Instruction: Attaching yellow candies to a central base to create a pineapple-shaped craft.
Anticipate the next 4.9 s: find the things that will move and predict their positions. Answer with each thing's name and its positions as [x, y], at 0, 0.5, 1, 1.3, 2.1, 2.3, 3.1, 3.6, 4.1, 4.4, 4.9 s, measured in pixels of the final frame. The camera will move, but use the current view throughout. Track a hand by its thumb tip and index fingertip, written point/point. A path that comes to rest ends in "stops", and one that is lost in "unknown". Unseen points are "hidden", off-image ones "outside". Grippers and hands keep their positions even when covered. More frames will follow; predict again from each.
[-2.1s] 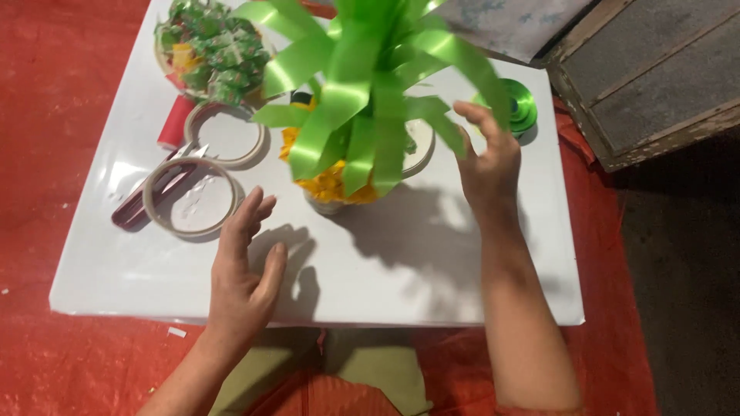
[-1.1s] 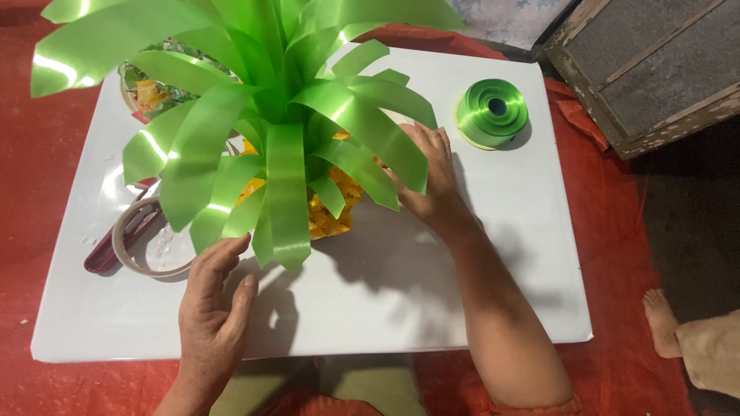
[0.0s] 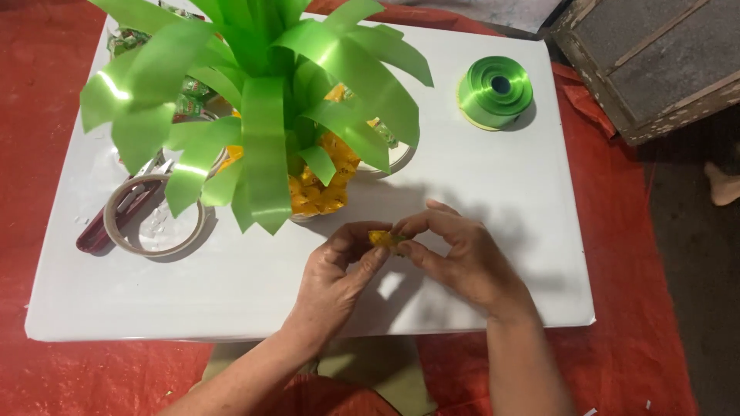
candy pineapple with green ribbon leaves: [283, 127] [283, 127] [283, 127] [283, 127] [283, 127] [283, 127] [283, 127] [283, 127] [283, 127] [290, 143] [299, 140]
yellow wrapped candy: [379, 238] [361, 243] [360, 244] [363, 242] [367, 255] [366, 256] [327, 260] [301, 257] [293, 227] [293, 221] [294, 216]
green wrapped candy: [397, 242] [384, 245] [382, 242] [377, 236] [390, 163] hidden hidden hidden hidden hidden hidden
left hand: [385, 250]/[390, 234] [369, 258]/[365, 222] [359, 251]/[367, 223] [357, 251]/[365, 226] [361, 260]/[371, 242] [363, 263]/[362, 230] [307, 293]/[290, 247] [290, 272]/[282, 249] [281, 237]/[265, 237] [279, 231]/[263, 231] [287, 228]/[276, 230]
right hand: [399, 249]/[397, 237] [386, 259]/[379, 232] [384, 255]/[375, 232] [382, 249]/[379, 225] [380, 169]/[397, 157] [376, 155]/[379, 137] [328, 277]/[330, 270] [307, 278]/[315, 261] [310, 229]/[347, 164] [270, 250]/[307, 160] [284, 231]/[320, 160]

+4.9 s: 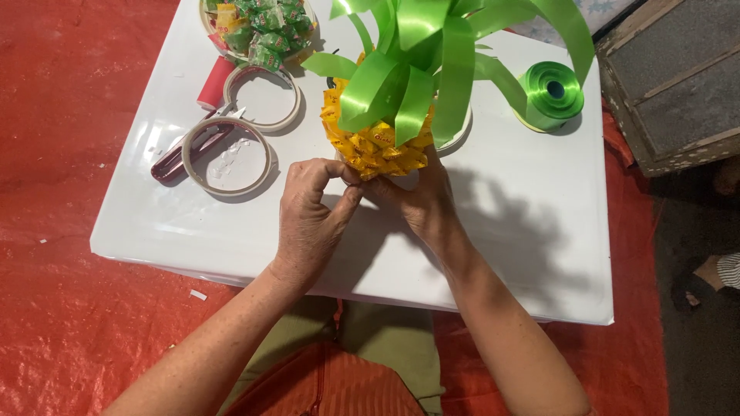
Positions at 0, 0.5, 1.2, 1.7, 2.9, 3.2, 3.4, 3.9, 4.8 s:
candy pineapple with green ribbon leaves: [388, 101] [387, 102] [386, 101] [384, 102] [400, 89] stops
left hand: [359, 182]/[352, 182] [352, 177]/[349, 180] [354, 167]/[328, 143] [367, 184]/[329, 143] [313, 161]/[300, 128] [297, 135]/[296, 64] [343, 129]/[341, 37] [339, 148]/[344, 74] [333, 138]/[335, 70]
right hand: [354, 186]/[395, 127] [349, 181]/[396, 122] [360, 182]/[402, 125] [351, 183]/[397, 116] [481, 123]/[453, 97] [502, 125]/[449, 82] [491, 130]/[447, 67] [475, 135]/[435, 76] [481, 112]/[429, 61]

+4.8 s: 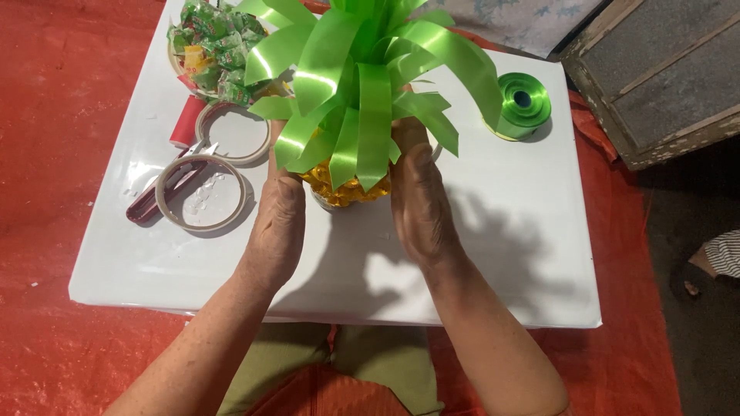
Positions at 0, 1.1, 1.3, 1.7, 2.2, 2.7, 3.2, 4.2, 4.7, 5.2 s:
left hand: [283, 179]/[287, 109] [255, 180]/[293, 145] [262, 190]/[291, 153] [265, 199]/[288, 161] [247, 211]/[275, 172] [249, 210]/[287, 175] [254, 210]/[294, 181] [297, 204]/[299, 184] [340, 227]/[345, 212] [352, 244]/[361, 226]
right hand: [425, 142]/[380, 91] [433, 176]/[394, 128] [433, 150]/[393, 110] [425, 129]/[393, 108] [425, 125]/[407, 112] [445, 122]/[446, 108] [399, 137]/[406, 123] [413, 152]/[406, 146] [416, 137]/[418, 124] [442, 125]/[440, 124]

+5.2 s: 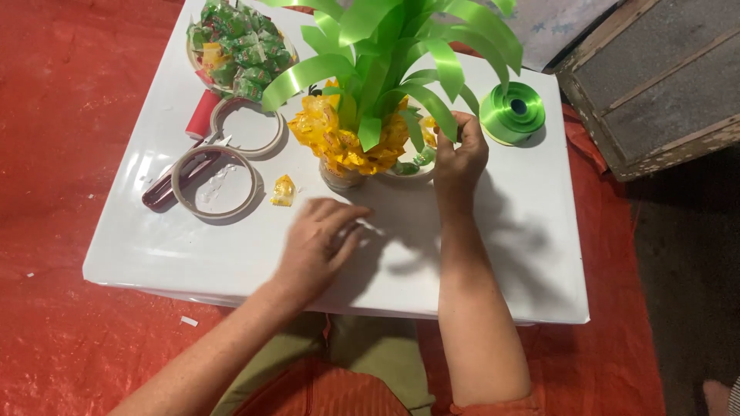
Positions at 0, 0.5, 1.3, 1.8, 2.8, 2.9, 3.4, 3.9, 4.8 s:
yellow wrapped candy: [429, 129] [437, 144] [387, 214] [352, 205] [359, 191] [357, 186] [355, 178] [355, 176] [356, 172]
left hand: [360, 231]/[369, 214] [431, 138]/[432, 139] [365, 222]/[376, 223] [331, 214]/[349, 216] [330, 205]/[316, 177] [332, 198]/[299, 154] [336, 190]/[298, 142] [355, 185]/[329, 124] [358, 178]/[337, 136]
right hand: [446, 123]/[444, 123] [453, 128]/[449, 127] [440, 138]/[436, 134] [396, 202]/[396, 194] [363, 196]/[370, 188] [360, 193]/[367, 185] [361, 185]/[366, 178] [361, 181]/[366, 176] [362, 179]/[368, 181]

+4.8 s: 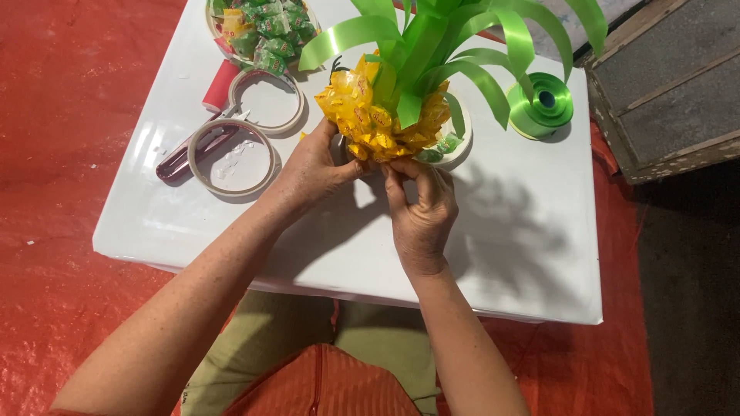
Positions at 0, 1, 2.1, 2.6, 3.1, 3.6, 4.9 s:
candy pineapple with green ribbon leaves: [393, 90] [392, 94] [398, 89] [401, 92] [401, 92] [402, 92] [444, 114]
left hand: [383, 165]/[361, 119] [380, 166]/[362, 127] [368, 154]/[364, 122] [380, 165]/[368, 119] [386, 166]/[368, 118] [382, 170]/[364, 127] [399, 227]/[377, 168]
right hand: [388, 166]/[395, 169] [392, 182]/[385, 168] [390, 180]/[390, 167] [390, 179]/[391, 174] [399, 184]/[399, 179] [409, 185]/[408, 172] [447, 183]/[445, 167]

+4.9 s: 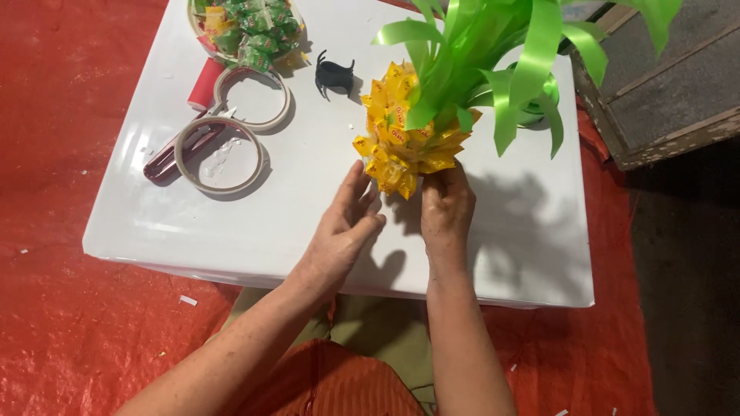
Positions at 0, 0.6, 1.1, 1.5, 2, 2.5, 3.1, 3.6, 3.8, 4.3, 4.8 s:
left hand: [386, 218]/[363, 160] [359, 196]/[352, 174] [362, 200]/[362, 175] [366, 203]/[372, 183] [372, 207]/[383, 187] [387, 176]/[378, 141] [400, 152]/[377, 141] [416, 153]/[408, 163] [424, 147]/[413, 155] [401, 154]/[397, 143] [396, 156]/[361, 87]
right hand: [434, 174]/[431, 157] [456, 194]/[470, 184] [379, 190]/[396, 182] [385, 187]/[398, 179] [392, 189]/[404, 165] [420, 157]/[426, 176] [408, 166]/[410, 160] [417, 162]/[416, 160] [418, 162]/[425, 156] [454, 160]/[460, 162] [452, 161]/[457, 157]

